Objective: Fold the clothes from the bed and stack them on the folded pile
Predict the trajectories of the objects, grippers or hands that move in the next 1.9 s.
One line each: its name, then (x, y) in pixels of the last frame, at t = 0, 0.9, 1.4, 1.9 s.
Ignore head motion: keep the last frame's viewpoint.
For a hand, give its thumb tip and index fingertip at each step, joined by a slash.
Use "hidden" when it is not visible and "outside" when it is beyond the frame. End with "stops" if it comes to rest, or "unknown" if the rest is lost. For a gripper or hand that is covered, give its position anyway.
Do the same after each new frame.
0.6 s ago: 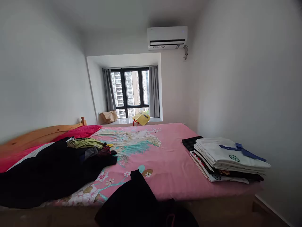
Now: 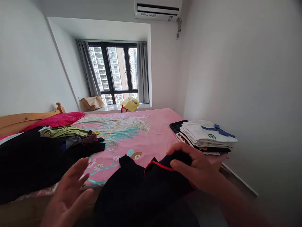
black cardigan with red trim: (144, 192) (115, 143) (113, 131) (135, 159)
right hand: (173, 162)/(170, 157) (131, 109)/(145, 92) (144, 90)/(144, 91) (183, 77)/(180, 85)

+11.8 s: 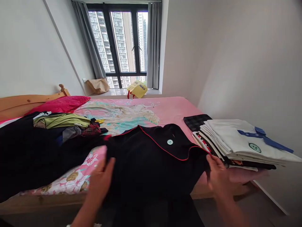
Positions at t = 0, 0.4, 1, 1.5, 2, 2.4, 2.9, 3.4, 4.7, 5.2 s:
black cardigan with red trim: (149, 164) (148, 168) (151, 182) (154, 208) (152, 201) (151, 195) (154, 203) (153, 203) (149, 197) (152, 200)
right hand: (205, 159)/(205, 158) (191, 189)/(191, 192) (205, 202)/(205, 211) outside outside outside outside outside (163, 221)/(158, 220) (170, 188)/(174, 180)

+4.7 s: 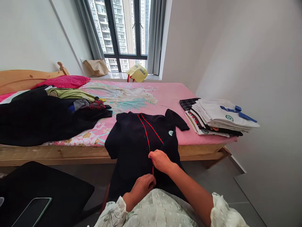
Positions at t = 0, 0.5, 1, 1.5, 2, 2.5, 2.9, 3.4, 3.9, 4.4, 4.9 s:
left hand: (151, 184)/(154, 187) (150, 188)/(155, 192) (150, 185)/(155, 187) (150, 176)/(154, 177) (149, 162)/(152, 160) (150, 162)/(148, 162) (150, 163)/(148, 161) (149, 163)/(149, 162) (144, 150)/(146, 146) (144, 149)/(147, 146) (144, 150)/(148, 148)
right hand: (154, 158)/(151, 159) (161, 144)/(164, 140) (158, 119)/(157, 117) (156, 160)/(155, 155) (155, 164)/(156, 165) (154, 161)/(152, 164) (152, 164)/(152, 165) (153, 162)/(153, 164) (148, 150)/(151, 146) (148, 152)/(150, 147) (155, 151)/(154, 150)

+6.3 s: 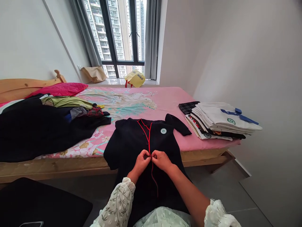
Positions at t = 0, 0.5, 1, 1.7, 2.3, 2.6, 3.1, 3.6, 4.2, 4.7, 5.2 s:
black cardigan with red trim: (149, 157) (149, 156) (147, 155) (147, 154) (147, 154) (147, 154) (146, 154) (146, 154) stops
left hand: (150, 157)/(149, 157) (150, 158)/(150, 155) (145, 145)/(148, 140) (145, 143)/(146, 140) (146, 143)/(145, 143) (146, 144)/(144, 142) (145, 144)/(145, 141) (144, 143)/(144, 141) (143, 135)/(144, 132) stops
right hand: (153, 158)/(152, 159) (153, 156)/(153, 159) (150, 143)/(149, 143) (151, 142)/(150, 143) (149, 144)/(148, 145) (149, 145)/(149, 145) (149, 142)/(150, 144) (144, 132)/(148, 132) (148, 133)/(147, 135) (146, 133)/(144, 134) (145, 135)/(145, 136)

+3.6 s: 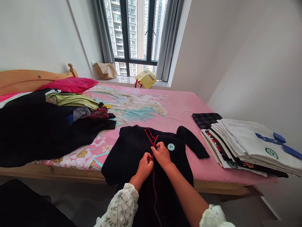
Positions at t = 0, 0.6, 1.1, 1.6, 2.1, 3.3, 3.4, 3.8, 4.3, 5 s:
black cardigan with red trim: (153, 178) (152, 176) (151, 174) (151, 173) (151, 174) (150, 169) (151, 168) (150, 164) (149, 157) (150, 156)
left hand: (151, 162)/(151, 160) (150, 150)/(152, 146) (149, 148)/(149, 148) (148, 148)/(149, 146) (150, 149)/(151, 145) unknown
right hand: (153, 148)/(156, 147) (157, 148)/(156, 150) (155, 148)/(152, 148) (153, 150)/(152, 150) (152, 146)/(152, 149) (187, 145)/(187, 149) (188, 145)/(187, 148) (178, 136)/(176, 136) (152, 130)/(152, 125) (157, 130)/(155, 132)

